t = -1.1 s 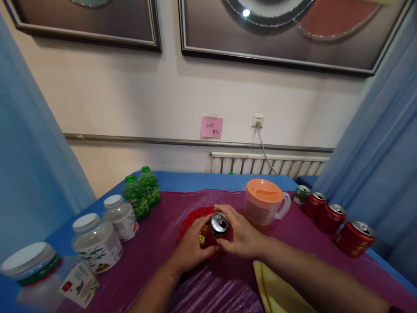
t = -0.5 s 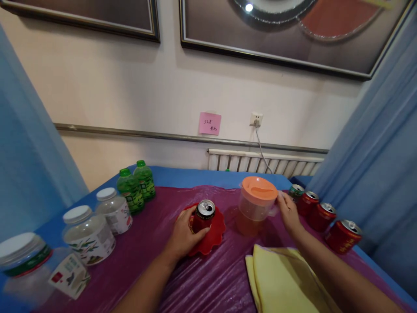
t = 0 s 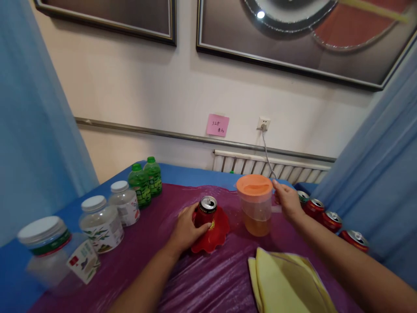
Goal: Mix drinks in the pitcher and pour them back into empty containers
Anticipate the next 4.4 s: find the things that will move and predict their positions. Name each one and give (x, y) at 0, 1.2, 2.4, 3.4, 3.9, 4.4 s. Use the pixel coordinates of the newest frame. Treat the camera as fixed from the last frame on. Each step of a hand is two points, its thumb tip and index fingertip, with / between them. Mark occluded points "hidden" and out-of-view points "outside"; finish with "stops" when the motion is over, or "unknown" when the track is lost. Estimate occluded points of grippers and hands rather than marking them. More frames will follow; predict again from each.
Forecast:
left hand: (209, 223)/(203, 203) (211, 233)/(208, 210) stops
right hand: (273, 181)/(280, 195) (244, 175)/(265, 181) (242, 176)/(261, 181) stops

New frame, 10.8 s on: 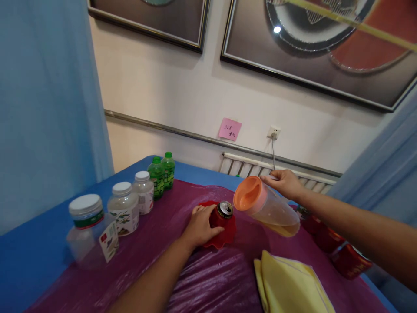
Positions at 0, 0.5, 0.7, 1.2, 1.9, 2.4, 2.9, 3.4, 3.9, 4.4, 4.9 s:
red drink can: (222, 215) (222, 215) (222, 215) (222, 216) (222, 216) (223, 210) (227, 207) (230, 207) (248, 216) (273, 230) (271, 227)
clear pitcher with orange lid: (267, 207) (267, 208) (268, 208) (268, 209) (262, 210) (257, 205) (267, 204) stops
left hand: (222, 231)/(220, 209) (222, 231)/(220, 209) (222, 231)/(220, 209) (222, 231)/(220, 209) (221, 231)/(220, 209) (220, 223)/(215, 203) (221, 221)/(216, 201) (221, 219)/(213, 200) (230, 228)/(224, 206) (245, 247)/(240, 219) (242, 247)/(241, 220)
right hand: (260, 178)/(277, 185) (260, 178)/(276, 186) (260, 178)/(277, 185) (260, 179)/(276, 186) (264, 182)/(281, 192) (278, 187)/(281, 199) (294, 201)/(290, 205) (253, 237)/(250, 235) (246, 239)/(250, 217) (244, 258)/(248, 218) (242, 255)/(247, 222)

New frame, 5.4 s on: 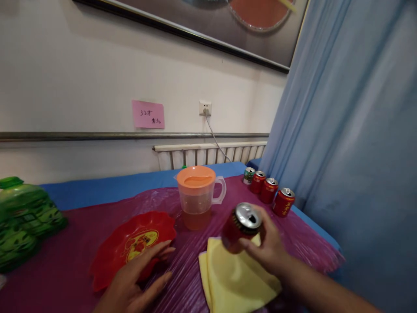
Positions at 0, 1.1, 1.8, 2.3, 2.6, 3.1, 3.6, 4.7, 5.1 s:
red drink can: (241, 229) (290, 238) stops
left hand: (169, 273)/(169, 242) (129, 261)/(127, 247) (46, 247)/(44, 239) (42, 256)/(40, 249) outside unknown
right hand: (238, 241)/(243, 210) outside outside outside outside outside outside/(102, 310) (143, 249)/(140, 225) (143, 246)/(145, 231)

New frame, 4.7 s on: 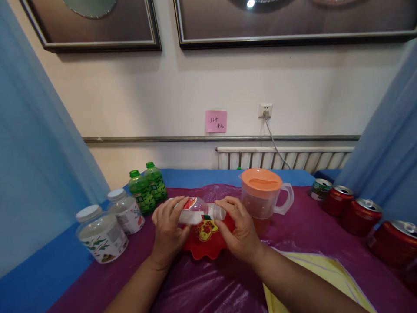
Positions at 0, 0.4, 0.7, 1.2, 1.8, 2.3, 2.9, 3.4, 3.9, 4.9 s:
clear pitcher with orange lid: (260, 199) (260, 199) (260, 199) (260, 199) (260, 199) (260, 199) (259, 202) (256, 197) (245, 186) (240, 185)
clear bottle with green neck band and red-white label: (192, 211) (197, 211) (195, 210) (196, 210) (187, 210) (193, 216) (195, 221) (196, 223) (196, 227) (194, 231)
white bottle cap: (220, 212) (224, 212) (223, 212) (227, 212) (231, 275) (241, 283) stops
left hand: (188, 219)/(188, 200) (190, 219)/(191, 200) (188, 218)/(190, 200) (187, 217)/(187, 198) (196, 216)/(187, 207) (203, 222)/(196, 207) (206, 226)/(199, 207) (208, 229)/(201, 208) (209, 232)/(203, 210) (210, 235)/(204, 212)
right hand: (219, 222)/(218, 202) (218, 219)/(219, 208) (218, 222)/(221, 199) (223, 221)/(223, 205) (232, 288)/(232, 274) (266, 262)/(265, 250) (282, 184)/(288, 198) (270, 160)/(287, 174) (246, 143)/(269, 153) (230, 145)/(260, 145)

